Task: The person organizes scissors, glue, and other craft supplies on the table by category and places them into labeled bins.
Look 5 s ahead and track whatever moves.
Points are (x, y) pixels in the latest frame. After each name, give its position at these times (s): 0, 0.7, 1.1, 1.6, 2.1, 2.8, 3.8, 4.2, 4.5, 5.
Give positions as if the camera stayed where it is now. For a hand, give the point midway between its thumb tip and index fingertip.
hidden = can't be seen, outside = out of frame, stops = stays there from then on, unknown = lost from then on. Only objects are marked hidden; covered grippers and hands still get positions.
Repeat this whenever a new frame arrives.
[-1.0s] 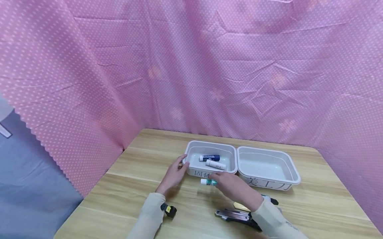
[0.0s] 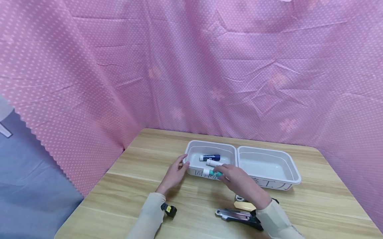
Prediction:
green glue stick with white cap: (212, 173) (217, 168) (219, 167) (220, 167) (221, 168) (221, 168) hidden hidden hidden hidden
right hand: (212, 175) (217, 172) (219, 170) (221, 171) (222, 171) (222, 171) (224, 170) (231, 176) (236, 186) (239, 207)

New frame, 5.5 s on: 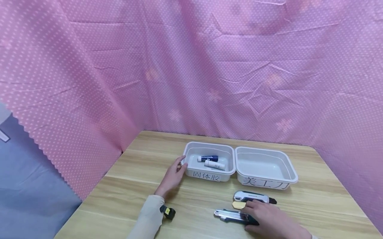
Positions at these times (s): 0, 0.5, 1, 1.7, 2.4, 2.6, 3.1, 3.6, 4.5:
silver and black utility knife: (238, 217) (238, 216) (237, 217) (239, 205) (238, 187) (239, 183) (240, 176) (243, 168) (250, 160)
right hand: (239, 222) (239, 221) (239, 221) (242, 206) (240, 189) (240, 184) (240, 178) (243, 170) (250, 162)

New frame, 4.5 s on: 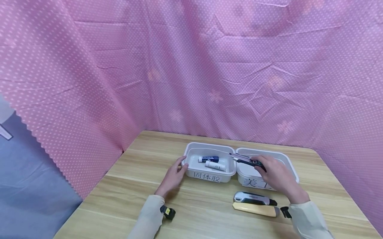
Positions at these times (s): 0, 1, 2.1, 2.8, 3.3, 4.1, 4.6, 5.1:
silver and black utility knife: (251, 161) (256, 161) (259, 167) (261, 170) (259, 172) (256, 175) stops
right hand: (250, 164) (257, 163) (261, 169) (262, 169) (261, 169) (259, 167) (257, 167) (254, 182)

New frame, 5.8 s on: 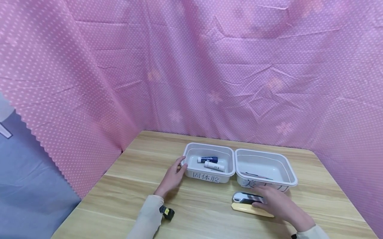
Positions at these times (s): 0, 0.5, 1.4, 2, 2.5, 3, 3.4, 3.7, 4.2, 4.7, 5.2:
white and black utility knife: (253, 199) (252, 199) (250, 199) (247, 194) (247, 188) (248, 181) (250, 174) (251, 170) (253, 165) (256, 163) (258, 163)
right hand: (246, 198) (245, 197) (244, 196) (242, 191) (242, 187) (244, 179) (246, 173) (248, 170) (251, 166) (253, 163) (256, 163)

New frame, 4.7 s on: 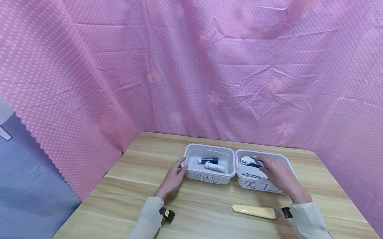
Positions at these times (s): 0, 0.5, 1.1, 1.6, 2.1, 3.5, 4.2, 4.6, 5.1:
white and black utility knife: (257, 163) (259, 163) (260, 165) (260, 168) (260, 169) (259, 176) stops
right hand: (254, 164) (257, 164) (258, 166) (259, 169) (259, 170) (261, 168) (257, 175) (253, 186) (255, 205)

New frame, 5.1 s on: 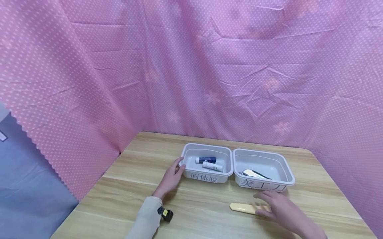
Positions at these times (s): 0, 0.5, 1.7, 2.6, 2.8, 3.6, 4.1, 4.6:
yellow utility knife: (253, 209) (252, 209) (246, 210) (246, 193) (245, 188) (248, 173) (251, 165) (256, 160)
right hand: (252, 203) (254, 211) (246, 213) (247, 197) (247, 191) (250, 177) (253, 168) (257, 162)

